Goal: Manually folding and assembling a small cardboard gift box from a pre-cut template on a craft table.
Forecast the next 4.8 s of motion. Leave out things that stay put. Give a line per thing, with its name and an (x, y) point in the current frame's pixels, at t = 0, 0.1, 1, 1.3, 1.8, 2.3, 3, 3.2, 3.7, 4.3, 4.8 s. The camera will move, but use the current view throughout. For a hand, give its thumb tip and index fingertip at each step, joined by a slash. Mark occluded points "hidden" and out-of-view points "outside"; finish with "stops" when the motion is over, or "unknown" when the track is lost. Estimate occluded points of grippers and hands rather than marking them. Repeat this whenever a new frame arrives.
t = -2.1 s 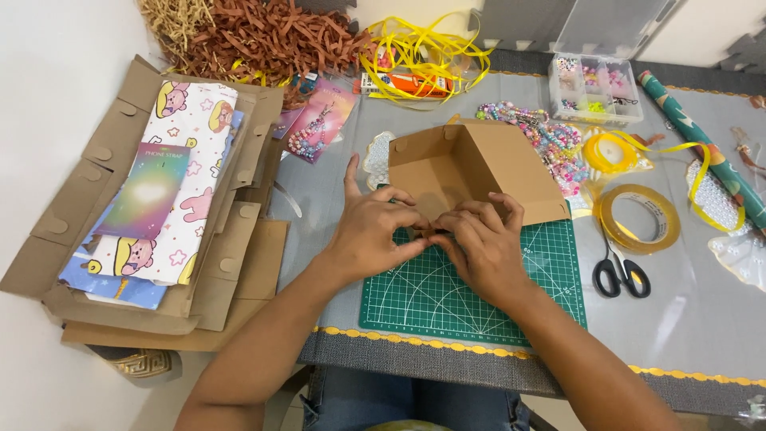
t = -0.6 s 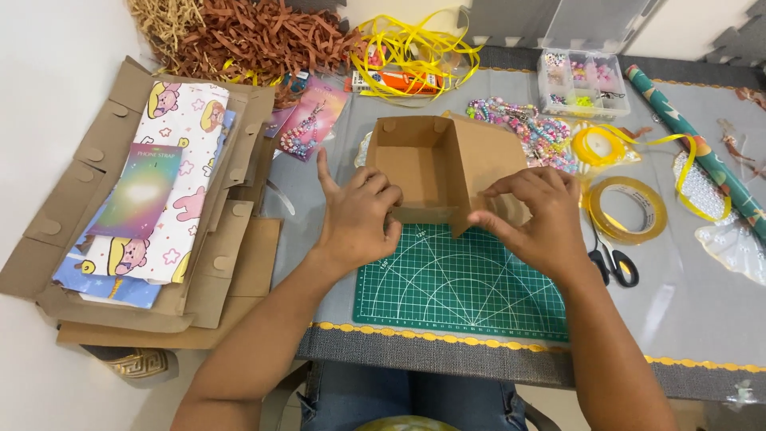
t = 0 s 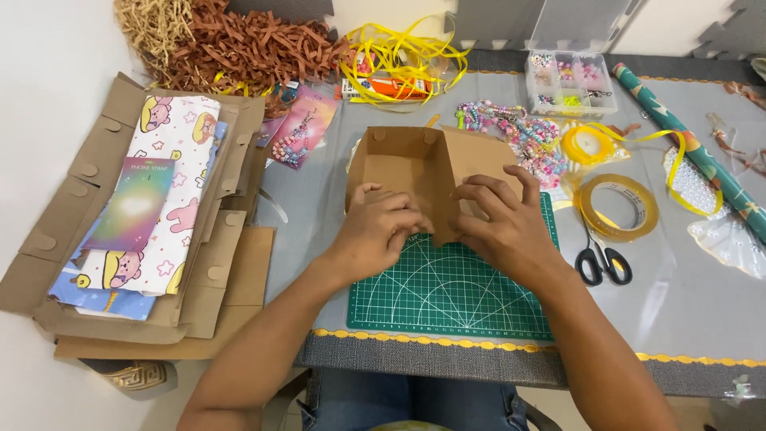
small brown cardboard gift box: (431, 180) (430, 181) (425, 172) (428, 172) (424, 172) (419, 181) (418, 192) (420, 194) (415, 190) (407, 185) (407, 187)
left hand: (408, 226)/(418, 233) (408, 237)/(417, 245) (431, 201)/(432, 199) (447, 206)/(442, 207) (433, 214)/(435, 218) (422, 225)/(429, 230) (426, 225)/(429, 234) (428, 226)/(438, 231) (430, 233)/(437, 236) (422, 231)/(433, 229) (420, 243)/(428, 238)
right hand: (453, 229)/(457, 224) (448, 221)/(459, 221) (425, 234)/(440, 210) (427, 231)/(440, 230) (438, 220)/(434, 224) (432, 215)/(431, 234) (432, 235)/(439, 251) (427, 243)/(437, 257) (427, 239)/(434, 244) (436, 225)/(433, 230) (431, 225)/(440, 237)

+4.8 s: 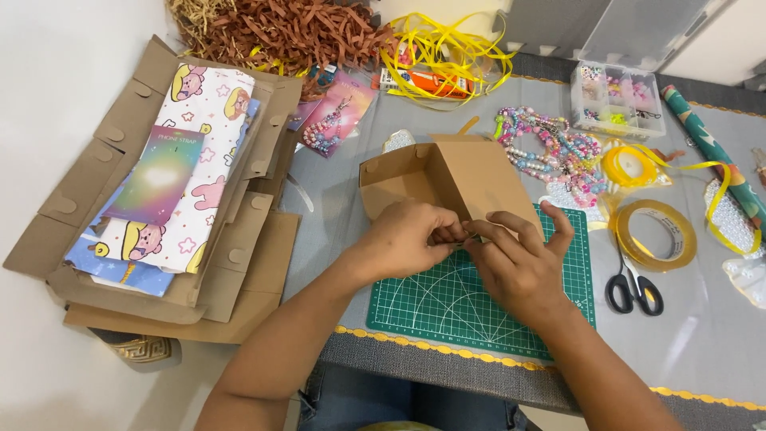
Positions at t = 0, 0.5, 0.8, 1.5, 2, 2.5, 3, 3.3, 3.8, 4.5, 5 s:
small brown cardboard gift box: (445, 189) (445, 187) (446, 189) (454, 190) (462, 196) (459, 190) (489, 188) (481, 224) (474, 223) (468, 227) (457, 240)
left hand: (452, 249)/(460, 244) (458, 253)/(458, 240) (451, 239)/(454, 241) (452, 244)/(452, 247) (446, 247)/(451, 246) (444, 229)/(453, 232) (514, 261)/(509, 238) (431, 145)/(406, 108) (427, 175)/(433, 150) (434, 156)/(448, 153) (427, 167)/(447, 165)
right hand: (467, 232)/(474, 245) (478, 231)/(470, 233) (460, 237)/(471, 228) (466, 236)/(472, 240) (459, 260)/(476, 214) (556, 184)/(533, 230) (533, 192)/(527, 173) (537, 207)/(540, 179) (538, 200)/(541, 191) (521, 205)/(520, 197) (415, 171)/(452, 107)

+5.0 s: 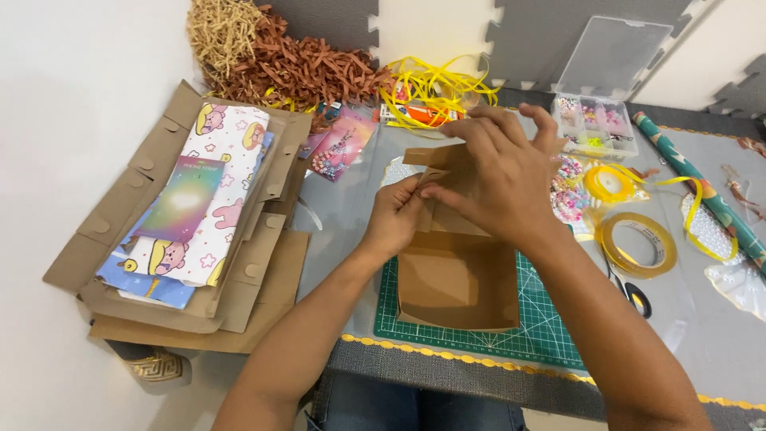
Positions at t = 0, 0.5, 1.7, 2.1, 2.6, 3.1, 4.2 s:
small brown cardboard gift box: (457, 249) (469, 237) (471, 238) (472, 212) (468, 207) (464, 202) (467, 220)
left hand: (427, 187)/(445, 185) (434, 193)/(415, 210) (432, 201)/(431, 215) (417, 191)/(416, 205) (417, 192)/(418, 203) (414, 189)/(420, 193) (532, 170)/(537, 167)
right hand: (418, 187)/(448, 132) (432, 158)/(440, 152) (426, 154)/(434, 149) (573, 166)/(541, 157) (571, 160)/(519, 153) (550, 163)/(511, 156) (513, 179)/(508, 184)

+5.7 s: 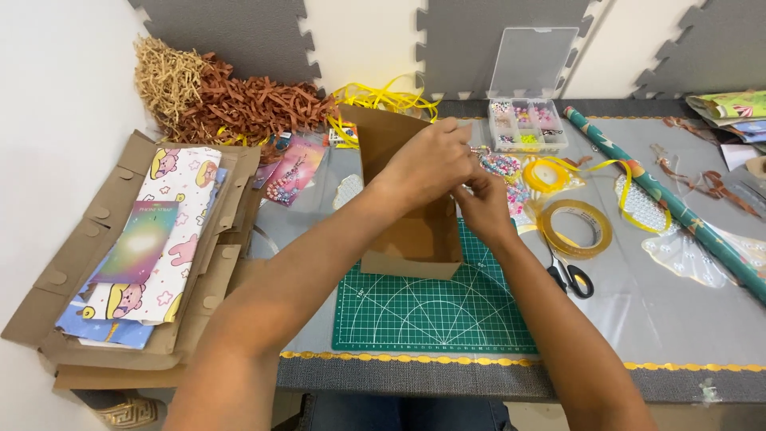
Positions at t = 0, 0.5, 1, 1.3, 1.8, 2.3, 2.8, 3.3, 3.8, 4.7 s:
small brown cardboard gift box: (410, 215) (403, 201) (410, 213) (410, 207) (402, 207) (397, 204) (396, 202) (394, 207) (396, 229) (398, 231)
left hand: (458, 159)/(461, 163) (324, 145)/(326, 132) (371, 158)/(368, 184) (377, 182)/(377, 192) (367, 164)/(362, 145) (362, 163)/(313, 127) (328, 155)/(335, 127) (333, 152)/(333, 120) (344, 153)/(349, 126) (349, 157)/(354, 168)
right hand: (449, 178)/(443, 179) (446, 157)/(442, 144) (469, 147)/(455, 160) (451, 164)/(448, 166) (466, 157)/(464, 131) (462, 137)/(453, 128) (467, 132)/(459, 98) (453, 146)/(443, 116) (437, 146)/(446, 148) (448, 144)/(444, 147)

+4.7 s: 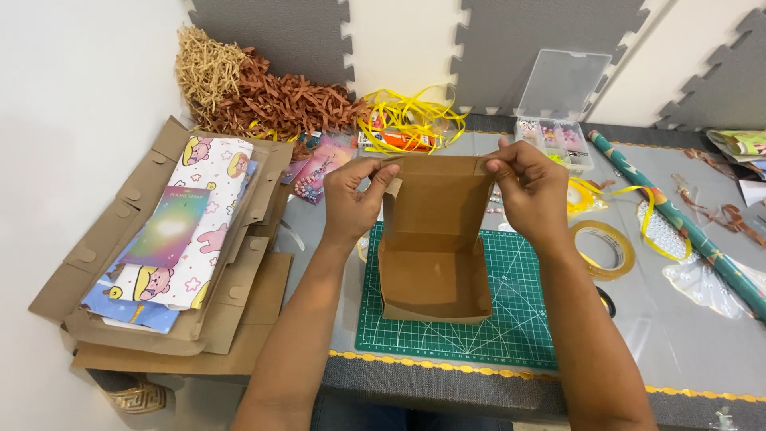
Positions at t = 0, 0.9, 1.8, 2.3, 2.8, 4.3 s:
small brown cardboard gift box: (436, 238) (442, 251) (447, 256) (457, 254) (457, 252) (443, 238)
left hand: (397, 162)/(399, 173) (403, 174)/(410, 163) (397, 181)/(417, 177) (403, 176)/(417, 176) (431, 182)/(432, 164) (412, 163)/(412, 172)
right hand: (492, 158)/(487, 160) (477, 168)/(471, 163) (477, 177)/(469, 178) (478, 174)/(465, 184) (460, 176)/(458, 160) (484, 171)/(480, 168)

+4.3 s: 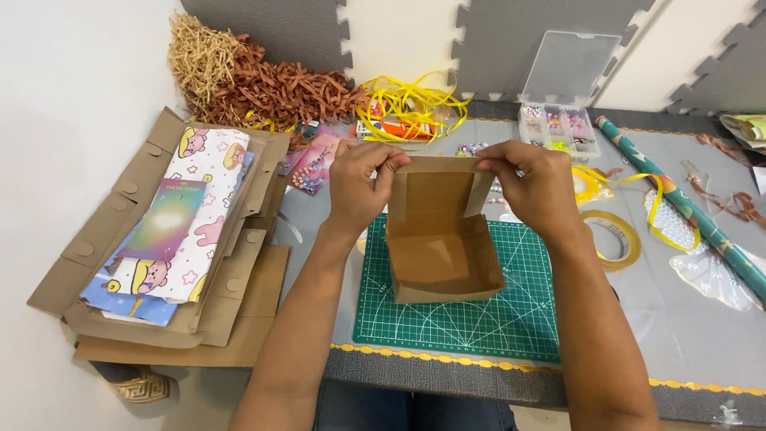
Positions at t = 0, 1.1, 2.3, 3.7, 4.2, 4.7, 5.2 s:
small brown cardboard gift box: (442, 230) (433, 225) (434, 208) (436, 204) (447, 212) (453, 222) (453, 222)
left hand: (409, 153)/(410, 163) (423, 170)/(421, 169) (377, 150)/(386, 135) (365, 152)/(369, 132) (416, 166)/(415, 150) (408, 161)/(419, 167) (410, 162)/(413, 178)
right hand: (484, 160)/(480, 157) (473, 168)/(458, 171) (481, 153)/(511, 129) (489, 161)/(516, 115) (467, 153)/(481, 110) (439, 136)/(422, 141) (442, 151)/(435, 160)

